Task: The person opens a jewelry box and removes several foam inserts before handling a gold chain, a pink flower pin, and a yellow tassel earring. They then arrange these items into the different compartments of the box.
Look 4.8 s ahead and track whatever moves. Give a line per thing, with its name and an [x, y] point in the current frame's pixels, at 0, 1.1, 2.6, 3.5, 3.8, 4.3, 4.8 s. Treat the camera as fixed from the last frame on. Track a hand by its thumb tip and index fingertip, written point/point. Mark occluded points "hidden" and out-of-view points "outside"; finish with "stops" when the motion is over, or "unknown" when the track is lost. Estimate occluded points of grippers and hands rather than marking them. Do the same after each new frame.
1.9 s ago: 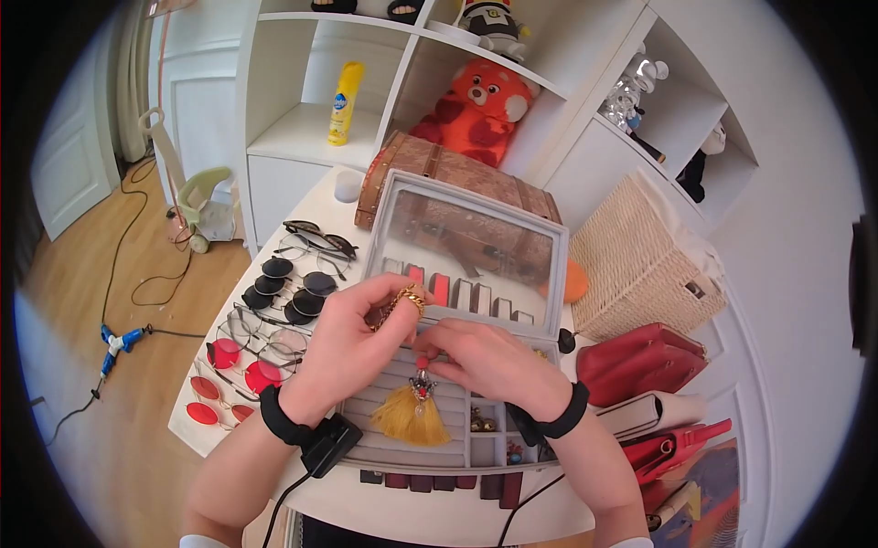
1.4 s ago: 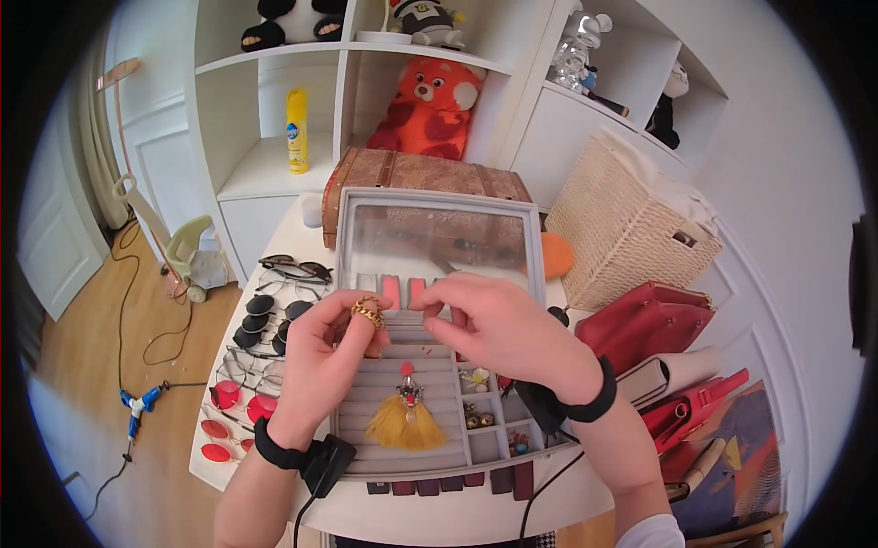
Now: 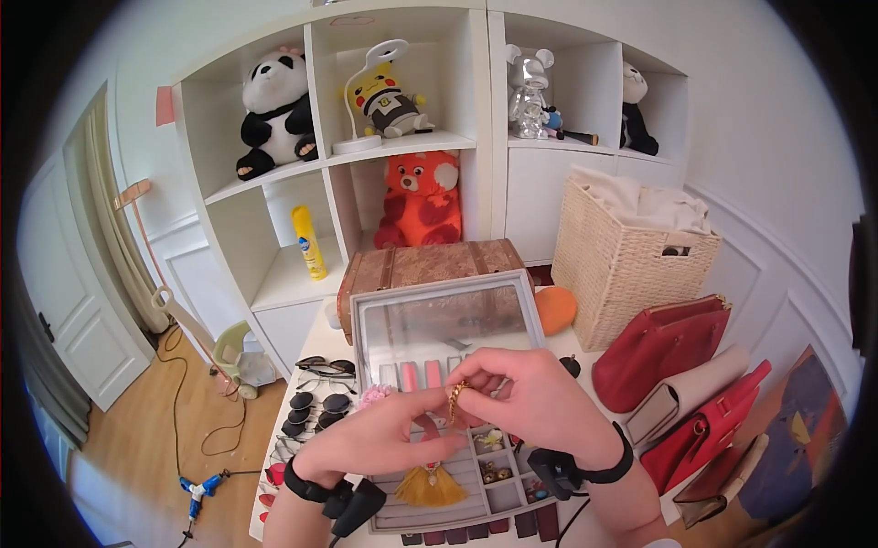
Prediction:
gold chain: [454, 399] [431, 375] [437, 360] [430, 355] [437, 361] [439, 388] [438, 390]
left hand: [457, 434]/[463, 419] [412, 368]/[418, 374] [412, 366]/[427, 367] [412, 344]/[425, 341] [432, 369]/[437, 364] [443, 398]/[450, 396] [434, 400]/[445, 400]
right hand: [460, 398]/[453, 385] [479, 394]/[488, 386] [460, 380]/[457, 364] [451, 398]/[458, 379] [461, 381]/[467, 370] [460, 391]/[459, 371] [452, 403]/[443, 378]

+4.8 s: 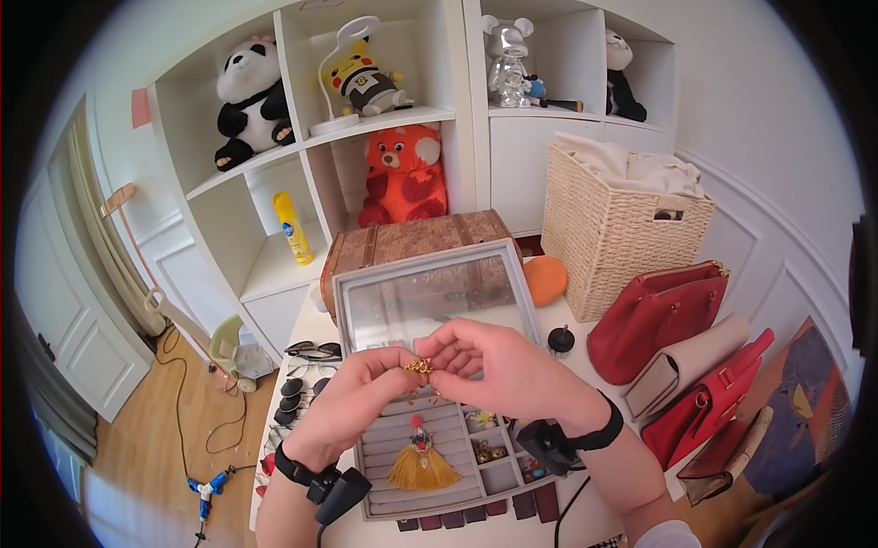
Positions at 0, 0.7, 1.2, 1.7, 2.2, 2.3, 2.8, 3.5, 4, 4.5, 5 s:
gold chain: [420, 367] [430, 378] [423, 404] [416, 417] [409, 434] [409, 437] [387, 425] [399, 419] [416, 413] [405, 404] [396, 403]
left hand: [415, 378]/[428, 378] [428, 392]/[431, 388] [415, 415]/[412, 408] [405, 424]/[403, 421] [397, 443]/[393, 437] [397, 447]/[396, 444] [374, 429]/[380, 429] [386, 428]/[387, 428] [388, 414]/[387, 418] [387, 404]/[386, 410] [383, 405]/[384, 412]
right hand: [435, 381]/[425, 354] [438, 393]/[437, 378] [430, 417]/[432, 403] [423, 425]/[430, 415] [419, 438]/[415, 427] [422, 434]/[417, 426] [423, 423]/[411, 417] [420, 422]/[400, 406] [445, 398]/[437, 385] [438, 427]/[436, 420] [426, 424]/[419, 410]

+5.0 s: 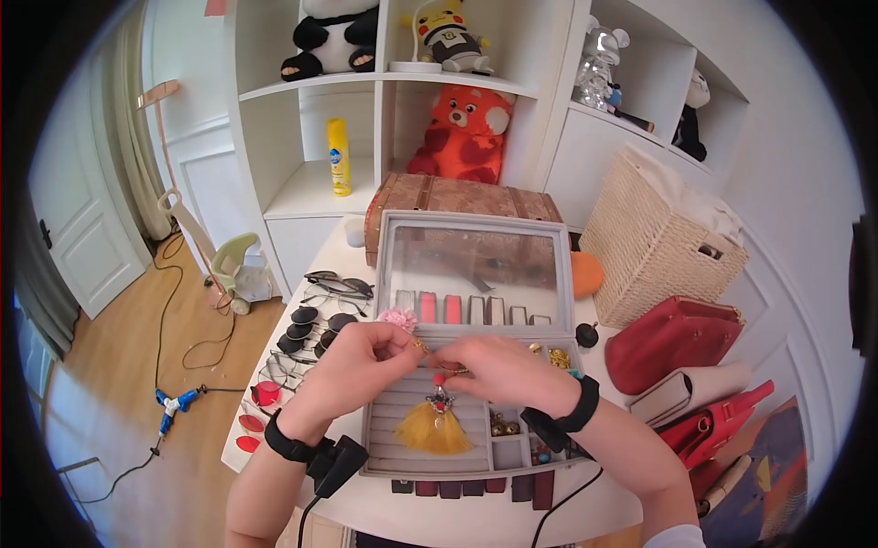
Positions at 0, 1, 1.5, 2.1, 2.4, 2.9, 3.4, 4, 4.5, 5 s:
gold chain: [428, 355] [464, 372] [469, 372] [455, 376] [457, 376] [456, 372] [449, 366] [437, 370] [409, 363] [425, 346]
left hand: [421, 353]/[417, 361] [399, 391]/[397, 382] [404, 393]/[402, 384] [397, 392]/[397, 382] [394, 395]/[397, 383] [393, 394]/[398, 384] [411, 379]/[425, 371] [416, 376]/[427, 374] [392, 386]/[393, 384] [425, 383]/[418, 379]
right hand: [451, 384]/[444, 368] [515, 358]/[505, 350] [527, 337]/[529, 336] [507, 346]/[511, 344] [523, 340]/[528, 339] [477, 319]/[484, 316] [448, 330]/[449, 324] [421, 330]/[422, 324] [416, 352]/[418, 345] [425, 318]/[426, 311]

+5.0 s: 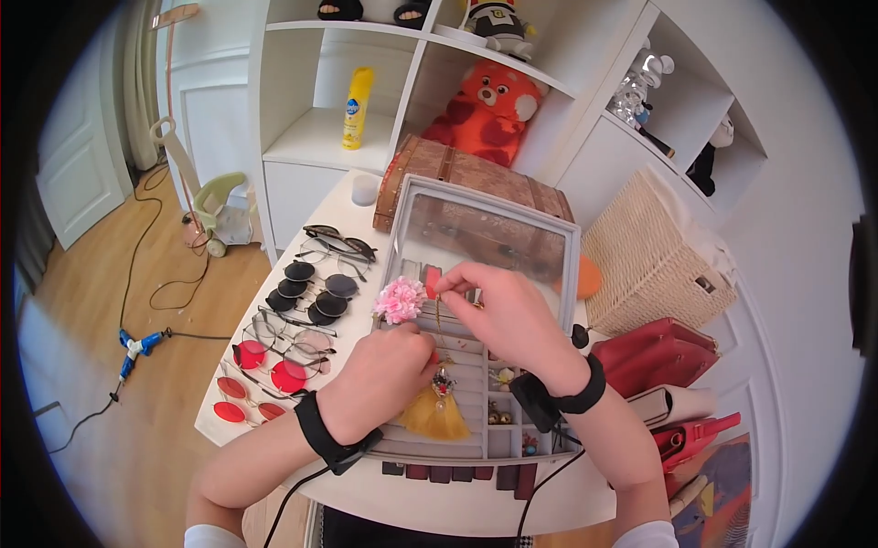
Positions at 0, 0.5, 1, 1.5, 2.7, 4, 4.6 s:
gold chain: [439, 326] [428, 314] [433, 345] [456, 364] [469, 348] [470, 362] [467, 354]
left hand: [431, 364]/[423, 358] [439, 362]/[442, 355] [412, 355]/[416, 344] [425, 372]/[436, 361] [435, 377]/[443, 365] stops
right hand: [449, 298]/[448, 290] [441, 294]/[437, 292] [446, 339]/[441, 331] [478, 364]/[471, 355] [494, 332]/[483, 319] [487, 355]/[487, 348] [461, 328]/[464, 317]

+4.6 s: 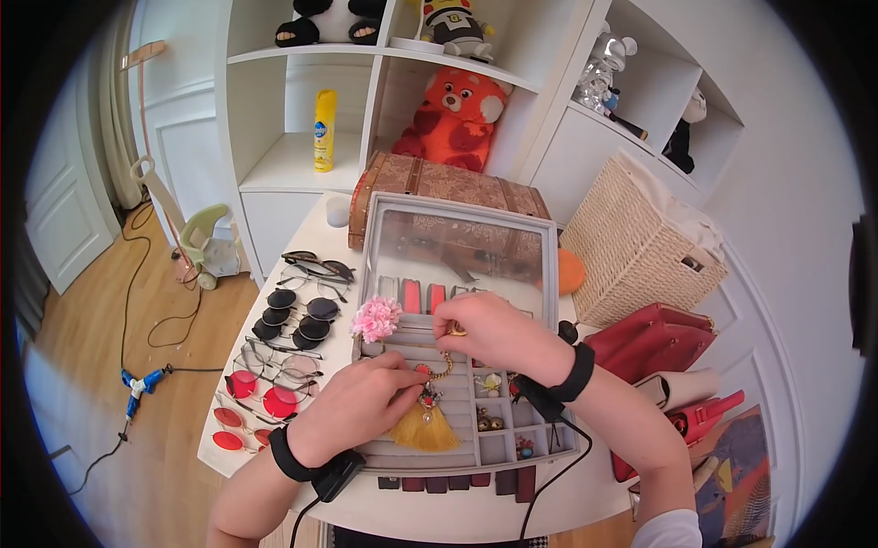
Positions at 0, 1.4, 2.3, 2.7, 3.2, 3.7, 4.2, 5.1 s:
gold chain: [447, 364] [427, 388] [431, 388] [428, 388] [427, 379] [430, 380] stops
left hand: [416, 393]/[423, 379] [394, 379]/[413, 365] [426, 366]/[418, 363] [419, 361]/[412, 361] [410, 369]/[410, 366] [416, 374]/[416, 368] [416, 377]/[414, 370] [415, 373]/[409, 364]
right hand: [440, 338]/[442, 328] [438, 394]/[422, 384] [446, 388]/[440, 378] [448, 393]/[444, 382] [447, 389]/[449, 376] [449, 389]/[459, 380] [443, 363]/[446, 359] [437, 363]/[440, 362]

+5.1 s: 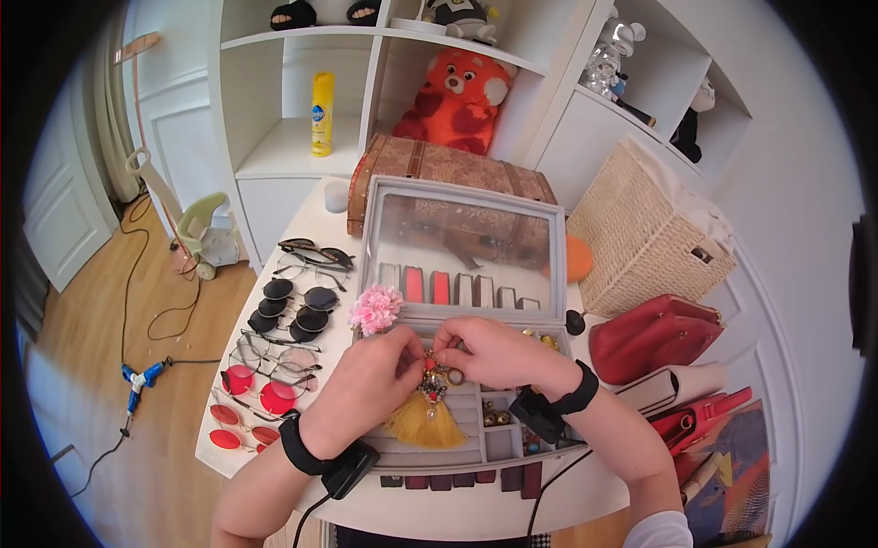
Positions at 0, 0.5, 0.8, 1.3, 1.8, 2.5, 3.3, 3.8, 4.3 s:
gold chain: [438, 370] [439, 374] [441, 376] [438, 375] [441, 378] [444, 376] [447, 382] [426, 375] [421, 376]
left hand: [418, 367]/[412, 357] [416, 366]/[415, 354] [415, 368]/[415, 356] [413, 359]/[416, 349] [415, 366]/[414, 359] [424, 369]/[424, 355] [431, 369]/[428, 352] [395, 392]/[395, 380] [383, 390]/[381, 380]
right hand: [441, 355]/[444, 354] [445, 360]/[437, 350] [442, 358]/[441, 348] [445, 360]/[443, 352] [443, 355]/[445, 348] [460, 385]/[463, 367] [457, 382]/[462, 366] [466, 384]/[465, 365] [450, 368]/[447, 351]

